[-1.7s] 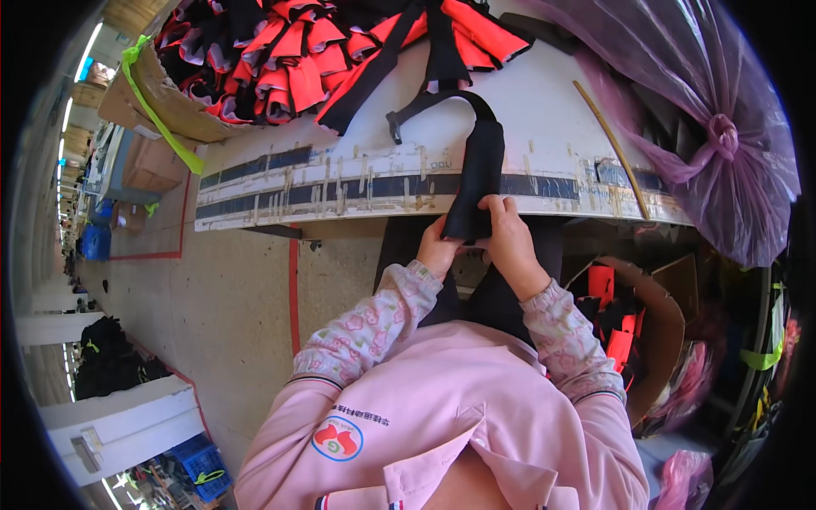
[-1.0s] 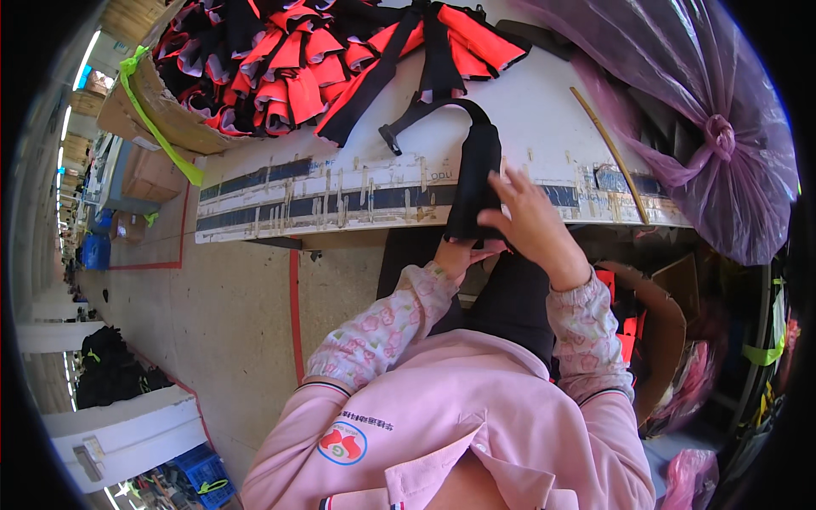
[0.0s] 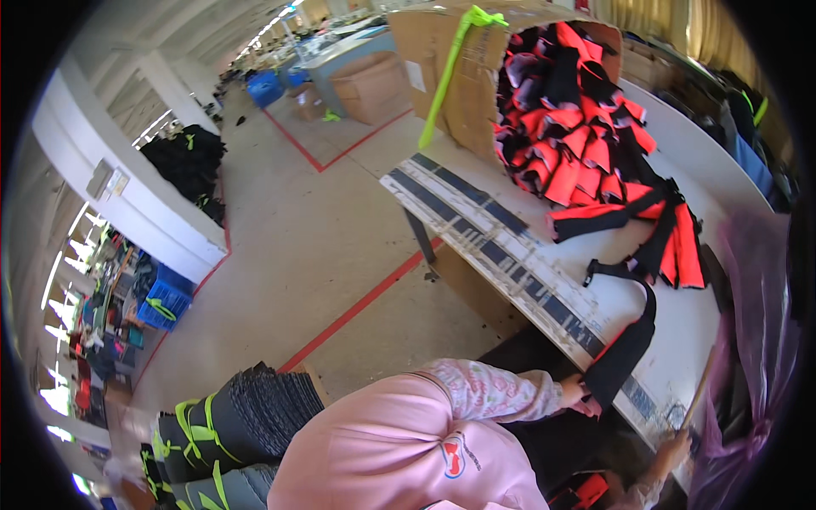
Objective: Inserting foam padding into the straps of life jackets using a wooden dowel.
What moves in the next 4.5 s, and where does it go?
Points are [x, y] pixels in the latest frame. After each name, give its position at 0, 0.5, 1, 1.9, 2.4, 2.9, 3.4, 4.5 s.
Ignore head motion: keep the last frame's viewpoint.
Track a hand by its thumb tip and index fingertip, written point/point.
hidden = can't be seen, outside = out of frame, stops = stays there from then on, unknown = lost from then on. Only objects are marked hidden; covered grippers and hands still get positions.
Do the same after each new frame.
black and orange strap sleeve with buckle: [620, 361] [619, 355] [617, 362] [612, 360] [608, 354] [610, 355] [604, 345] [615, 341]
wooden dowel: [699, 393] [619, 417] [569, 453] [574, 442] [585, 400] [592, 425] [576, 399] [582, 407]
left hand: [598, 388]/[601, 387] [597, 382]/[601, 387] [594, 394]/[607, 382] [585, 387]/[589, 391] [574, 401]/[586, 390] [586, 393]/[588, 394] [574, 390]/[578, 397] [589, 375]/[592, 382]
right hand: [678, 436]/[685, 433] [605, 480]/[596, 481] [559, 504]/[551, 504] [561, 479]/[548, 487] [587, 408]/[576, 414] [584, 441]/[576, 450] [581, 399]/[569, 407] [573, 431]/[561, 438]

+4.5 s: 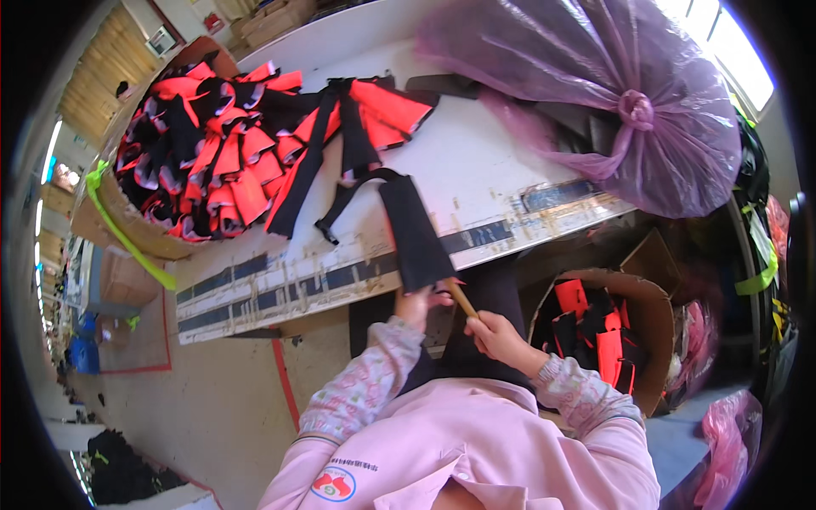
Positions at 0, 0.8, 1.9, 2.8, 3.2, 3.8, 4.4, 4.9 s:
black and orange strap sleeve with buckle: [414, 233] [430, 241] [443, 229] [436, 230] [435, 235] [431, 233] [421, 231] [419, 232]
wooden dowel: [459, 297] [518, 158] stops
gray foam pad: [574, 127] [578, 119] [436, 283] hidden hidden hidden hidden hidden
left hand: [428, 277]/[439, 277] [443, 287]/[453, 291] [465, 269]/[472, 262] [455, 285]/[458, 280] [444, 289]/[441, 281] [438, 283]/[441, 276] [433, 281]/[436, 277] [420, 276]/[433, 283]
right hand: [472, 323]/[473, 336] [598, 141]/[605, 127] [474, 295]/[461, 274] [452, 295]/[449, 289] [441, 299]/[440, 296] [438, 297]/[440, 303] [438, 292]/[423, 268] [433, 294]/[425, 267]

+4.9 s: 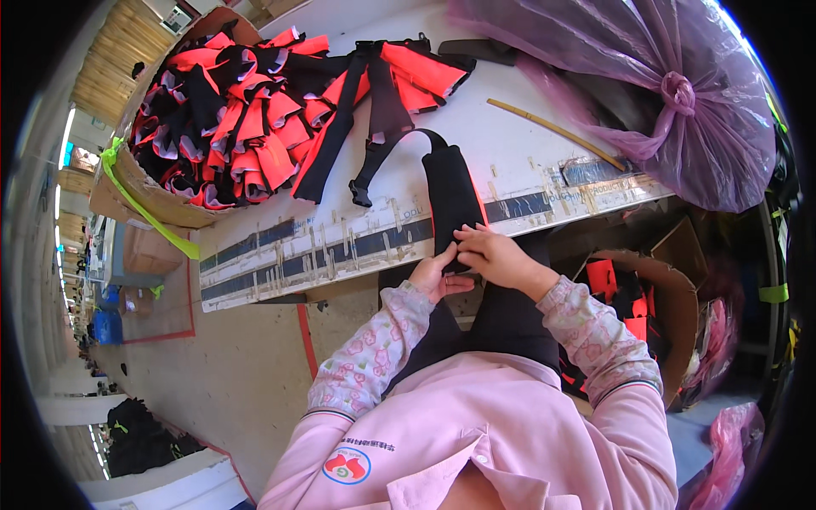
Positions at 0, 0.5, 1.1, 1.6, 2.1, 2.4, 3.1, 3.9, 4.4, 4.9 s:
black and orange strap sleeve with buckle: [454, 199] [447, 219] [457, 207] [481, 226] [499, 235] [500, 227] [427, 209] [359, 184] [393, 186] [452, 211]
wooden dowel: [558, 130] [558, 130] [558, 130] [558, 130] [558, 130] [558, 130] [547, 122] [533, 215] [524, 246] [538, 257]
left hand: [453, 244]/[466, 253] [462, 260]/[465, 266] [465, 261]/[471, 273] [407, 219]/[447, 200] [429, 223]/[455, 207] [399, 211]/[466, 198] [394, 206]/[389, 192] [301, 183]/[308, 171] [335, 180]/[340, 170] [421, 196]/[421, 187]
right hand: [467, 265]/[459, 236] [416, 193]/[428, 152] [492, 285]/[484, 253] [532, 266]/[523, 248] [525, 284]/[519, 270] [529, 285]/[522, 270] [604, 175]/[609, 151] [602, 257]/[598, 265] [590, 274]/[587, 282] [557, 265]/[557, 268]

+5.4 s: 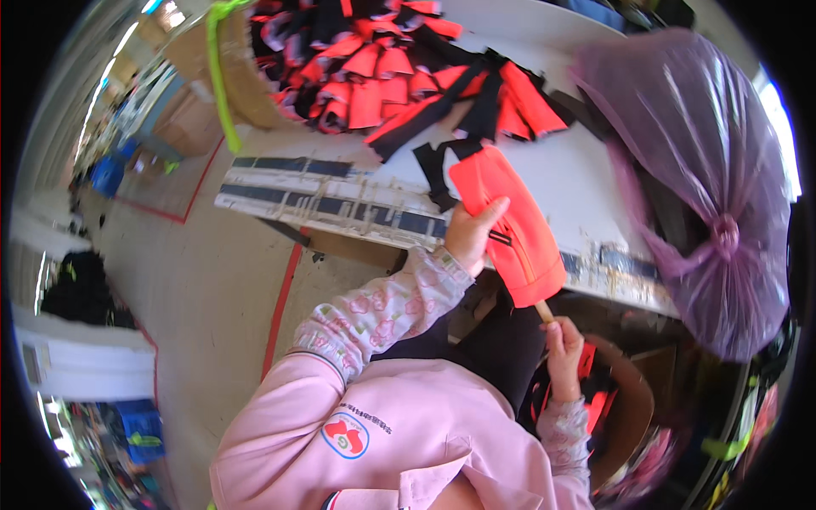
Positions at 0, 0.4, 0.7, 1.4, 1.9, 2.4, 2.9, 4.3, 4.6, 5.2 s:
black and orange strap sleeve with buckle: [510, 226] [588, 367] [575, 424] hidden hidden hidden hidden hidden hidden hidden
black and orange strap sleeve with buckle: [403, 126] [403, 126] [403, 126] [474, 203] [478, 221] [474, 219] [467, 212] [472, 219] stops
wooden dowel: [544, 311] [719, 334] [665, 305] [621, 207] stops
left hand: [503, 203]/[501, 192] [560, 379]/[577, 363] [522, 297]/[529, 282] [472, 237]/[470, 239] [464, 274]/[467, 265] [463, 267]/[470, 270] [463, 251]/[470, 251] [470, 264]/[480, 269] stops
right hand: [554, 322]/[546, 331] [688, 403]/[673, 409] [665, 375]/[650, 383] [525, 268]/[535, 230] [500, 281]/[494, 251] [486, 266]/[485, 254] [495, 239]/[488, 223] [491, 265]/[478, 225] [494, 266]/[480, 226] [475, 238]/[483, 198]

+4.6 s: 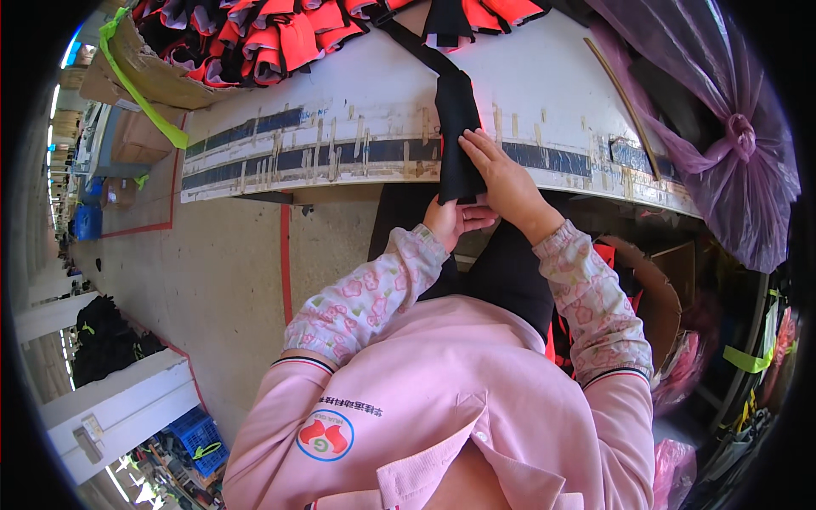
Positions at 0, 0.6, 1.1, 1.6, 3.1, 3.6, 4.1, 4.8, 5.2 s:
black and orange strap sleeve with buckle: [459, 134] [459, 138] [473, 141] [473, 137] [464, 146] [468, 144] [474, 140] [473, 125] [469, 128]
wooden dowel: [627, 105] [627, 105] [627, 105] [625, 97] [491, 213] [500, 235] [497, 207] [631, 126] [631, 126]
left hand: [463, 180]/[482, 188] [466, 186]/[481, 187] [467, 196]/[478, 192] [478, 187]/[493, 195] [493, 201]/[500, 201] [488, 191]/[501, 197] [485, 192]/[494, 195] [465, 181]/[478, 186] [470, 190]/[479, 193]
right hand: [492, 183]/[468, 140] [464, 156]/[464, 108] [455, 138]/[459, 101] [647, 157]/[647, 153] [500, 217]/[494, 235] [508, 260]/[497, 272] [501, 215]/[492, 229] [665, 131]/[675, 120] [681, 125]/[684, 107]

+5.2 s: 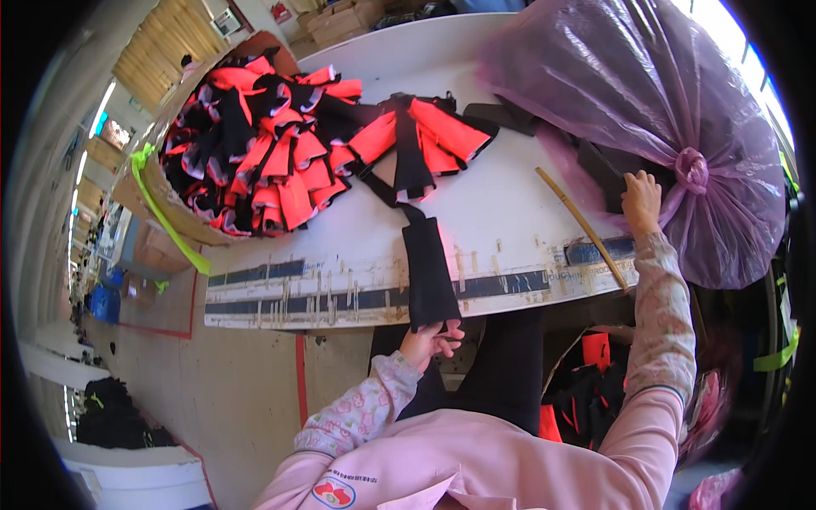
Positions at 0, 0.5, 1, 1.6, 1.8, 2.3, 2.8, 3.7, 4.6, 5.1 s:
black and orange strap sleeve with buckle: [430, 274] [433, 263] [437, 259] [439, 271] [437, 273] [447, 273] [430, 276] [433, 271] [429, 284] [422, 282]
gray foam pad: [611, 171] [469, 367] [440, 346] hidden hidden hidden hidden hidden hidden hidden
left hand: [444, 321]/[454, 321] [454, 310]/[463, 306] [450, 301]/[465, 295] [462, 328]/[469, 324] [466, 331]/[466, 318] [467, 332]/[461, 313] [444, 328]/[440, 314] [446, 317]/[448, 313] [453, 332]/[460, 339] [442, 331]/[451, 340]
right hand: [633, 196]/[631, 177] [481, 341]/[475, 326] [476, 392]/[449, 364] [461, 330]/[463, 326] [455, 336]/[458, 336] [448, 329]/[449, 329] [431, 330]/[430, 326] [449, 329]/[431, 308] [411, 300]/[415, 260] [438, 333]/[426, 300]

